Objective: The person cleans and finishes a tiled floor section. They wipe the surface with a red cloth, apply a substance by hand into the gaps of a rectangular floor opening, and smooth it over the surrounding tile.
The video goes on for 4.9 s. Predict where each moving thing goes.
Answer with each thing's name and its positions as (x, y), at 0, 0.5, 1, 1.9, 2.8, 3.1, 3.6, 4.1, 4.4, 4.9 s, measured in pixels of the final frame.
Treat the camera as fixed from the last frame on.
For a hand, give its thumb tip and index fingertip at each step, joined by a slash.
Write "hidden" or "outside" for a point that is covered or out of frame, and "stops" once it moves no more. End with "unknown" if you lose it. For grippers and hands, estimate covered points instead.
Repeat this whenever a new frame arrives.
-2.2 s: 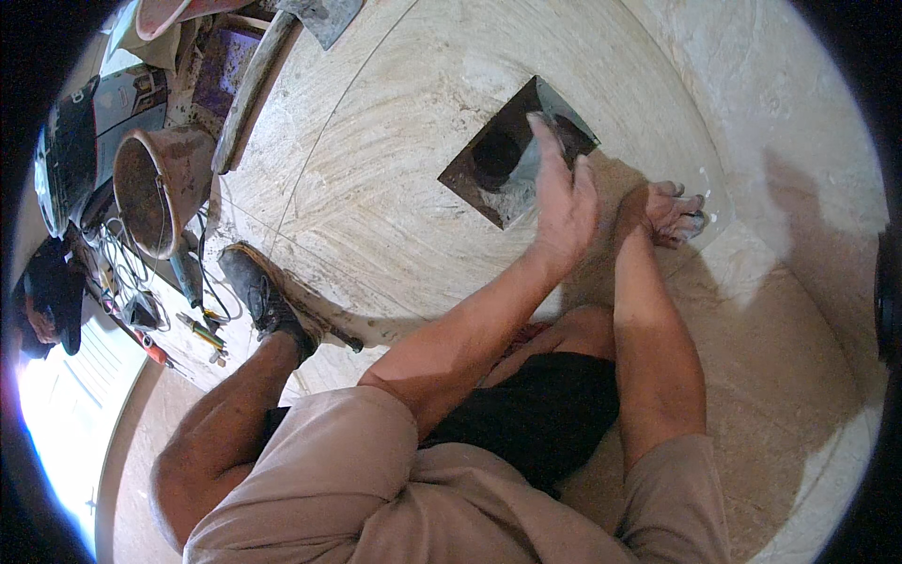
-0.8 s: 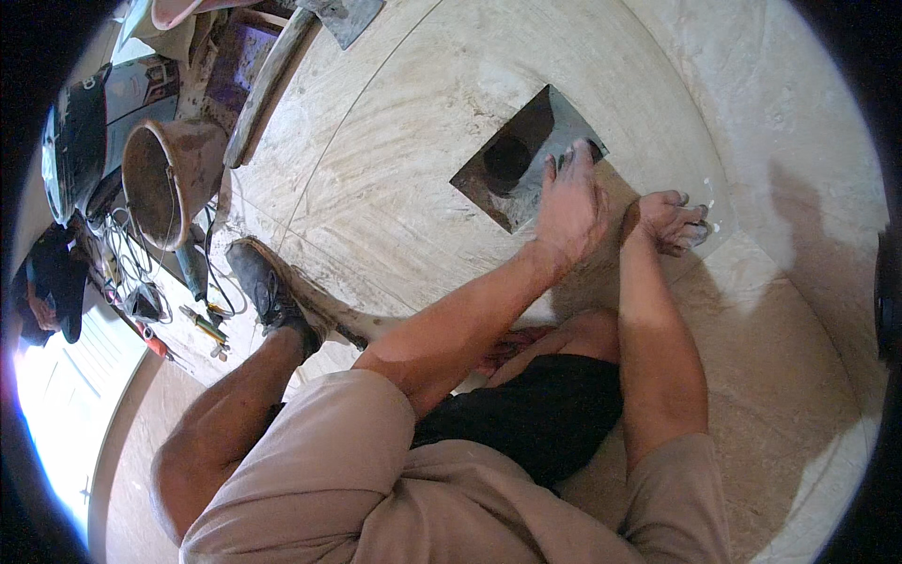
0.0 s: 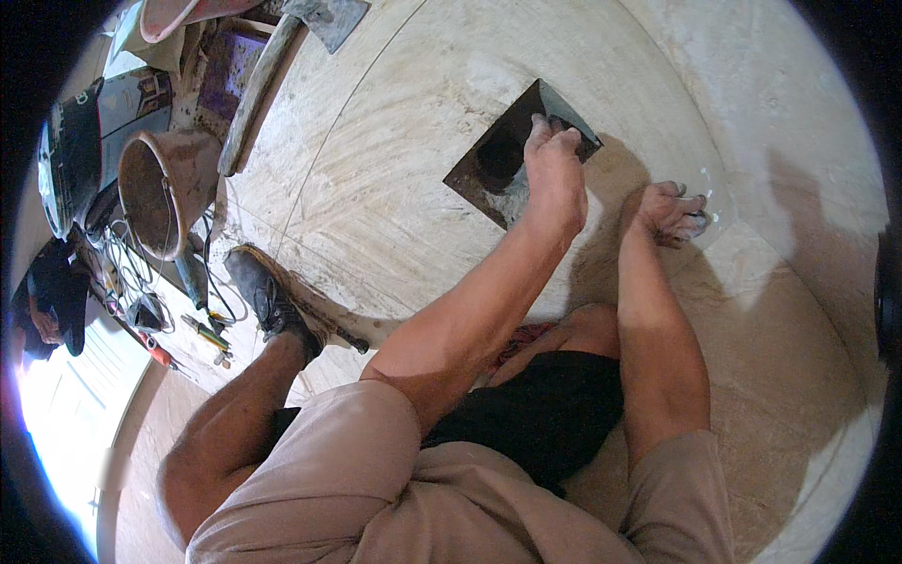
left hand: (575, 134)/(562, 118) (425, 59)/(425, 48) (392, 83)/(407, 50) (392, 80)/(411, 48) stops
right hand: (679, 184)/(704, 201) (679, 187)/(705, 203) (678, 189)/(697, 204) (496, 137)/(542, 133) (505, 121)/(549, 128) (512, 131)/(564, 138) (501, 144)/(550, 139) (493, 150)/(551, 140) (554, 180)/(612, 174) (560, 150)/(652, 130)

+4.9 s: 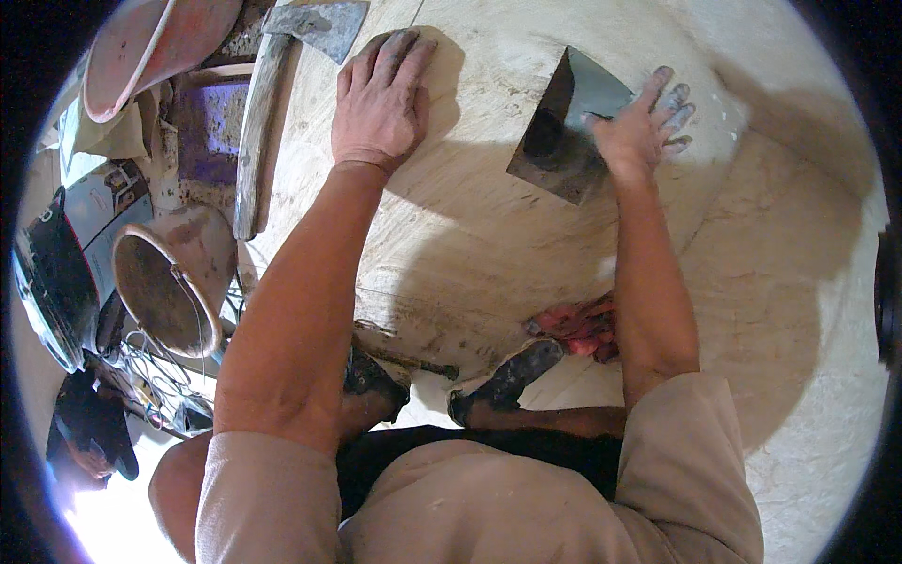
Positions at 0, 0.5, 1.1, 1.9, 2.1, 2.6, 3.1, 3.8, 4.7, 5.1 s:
right hand: (590, 114)/(670, 73) (583, 147)/(587, 121) (572, 161)/(579, 145) (586, 170)/(585, 153) (603, 147)/(602, 125) (623, 148)/(613, 114) (643, 145)/(639, 107) (586, 86)/(588, 84) (543, 76)/(558, 64) (548, 88)/(565, 98)

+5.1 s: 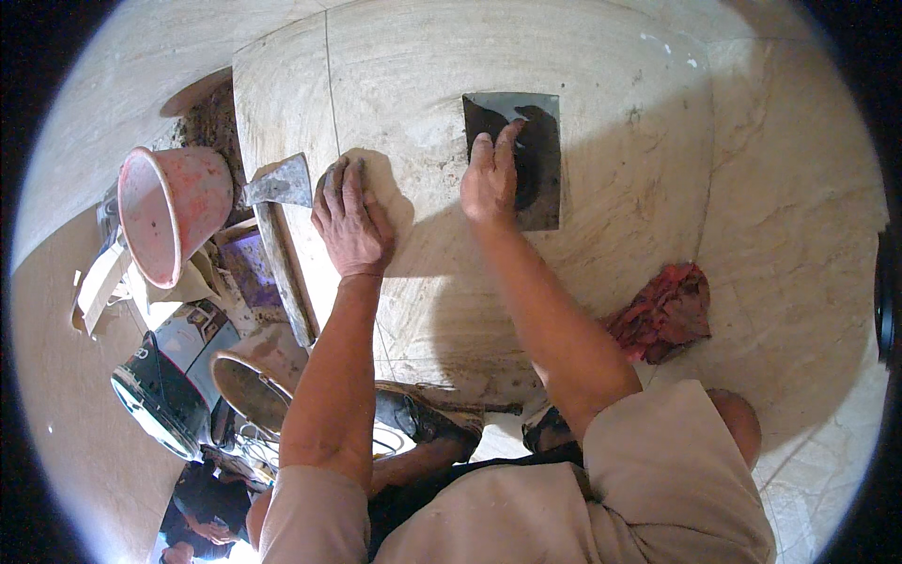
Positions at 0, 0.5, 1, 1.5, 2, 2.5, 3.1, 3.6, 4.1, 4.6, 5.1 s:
red cloth: (662, 314) (662, 314) (662, 314) (662, 314) (662, 314) (632, 317) (622, 305) (479, 326) (471, 323) (421, 101) (495, 324)
left hand: (370, 192)/(358, 160) (370, 194)/(358, 159) (371, 191)/(359, 159) (371, 195)/(358, 159) (372, 192)/(356, 157) (373, 188)/(358, 155) (276, 292)/(279, 267) (288, 366)/(286, 348) (295, 385)/(294, 371) (275, 387)/(277, 373) (263, 332)/(266, 315)
right hand: (478, 137)/(509, 129) (462, 134)/(503, 106) (478, 151)/(514, 122) (491, 166)/(526, 131) (468, 189)/(493, 133) (645, 305)/(674, 255) (630, 342)/(642, 306) (480, 369)/(488, 328) (463, 351)/(459, 320) (382, 87)/(402, 80) (520, 353)/(498, 328)

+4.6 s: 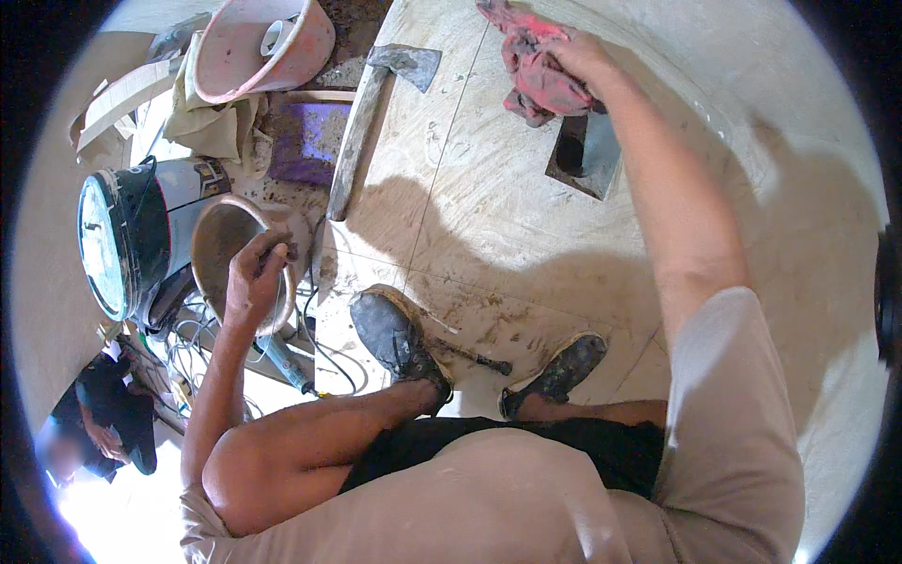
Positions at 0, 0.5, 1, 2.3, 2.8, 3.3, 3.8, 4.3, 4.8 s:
red cloth: (543, 70) (511, 291) (699, 137) (453, 282) (539, 302) (495, 299) (508, 237) (517, 246) (471, 360)
dark metal chisel: (472, 355) (472, 355) (472, 355) (472, 355) (472, 355) (479, 355) (485, 355) (446, 336) (280, 429)
left hand: (280, 249)/(286, 237) (322, 168)/(329, 158) (277, 226)/(282, 214) (330, 116)/(325, 107) (357, 117)/(356, 103) (323, 138)/(325, 127) (479, 352)/(487, 342) (418, 344)/(420, 336) (289, 430)/(290, 433)
right hand: (534, 44)/(541, 49) (535, 304)/(521, 275) (682, 123)/(691, 106) (443, 300)/(437, 270) (522, 321)/(523, 293) (481, 324)/(479, 288) (532, 255)/(505, 231) (535, 268)/(518, 232) (513, 362)/(494, 355)

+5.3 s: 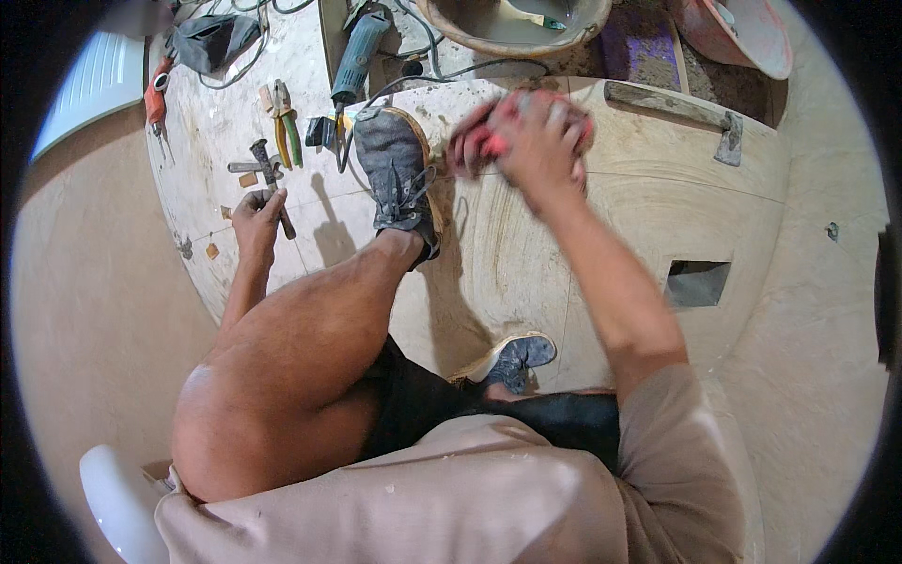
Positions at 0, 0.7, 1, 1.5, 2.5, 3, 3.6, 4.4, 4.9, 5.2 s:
red cloth: (516, 133) (535, 132) (493, 106) (623, 160) (678, 93) (644, 87) (686, 31) stops
dark metal chisel: (272, 186) (275, 206) (276, 193) (284, 173) (257, 167) (289, 159) (322, 88) (312, 73) stops
hatchet with wooden handle: (676, 107) (676, 107) (676, 107) (676, 107) (690, 32) (687, 30) hidden hidden hidden hidden
left hand: (283, 191)/(278, 201) (283, 208)/(277, 216) (283, 194)/(279, 202) (290, 168)/(286, 177) (272, 162)/(268, 168) (296, 154)/(293, 164) (318, 88)/(305, 99) (290, 57)/(289, 61) outside (703, 6)/outside
right hand: (512, 142)/(505, 111) (521, 166)/(513, 140) (481, 111)/(476, 90) (621, 177)/(628, 148) (724, 102)/(726, 110) (639, 78)/(663, 83) (667, 193)/(671, 187) (802, 179)/(790, 172) (656, 208)/(661, 191) (660, 291)/(659, 298)

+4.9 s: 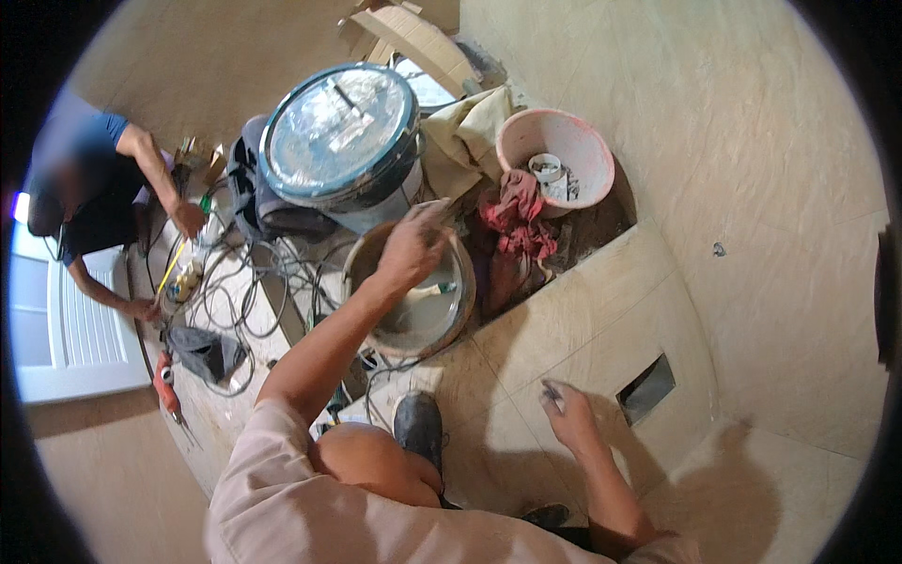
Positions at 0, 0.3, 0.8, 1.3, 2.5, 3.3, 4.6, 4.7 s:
left hand: (448, 232)/(447, 202) (503, 229)/(507, 209) (367, 238)/(368, 225) (620, 431)/(623, 405) (329, 248)/(358, 263) (189, 558)/(194, 558) unknown
right hand: (548, 401)/(548, 383) (583, 444)/(587, 446) (574, 455)/(579, 449) (690, 388)/(714, 360) unknown

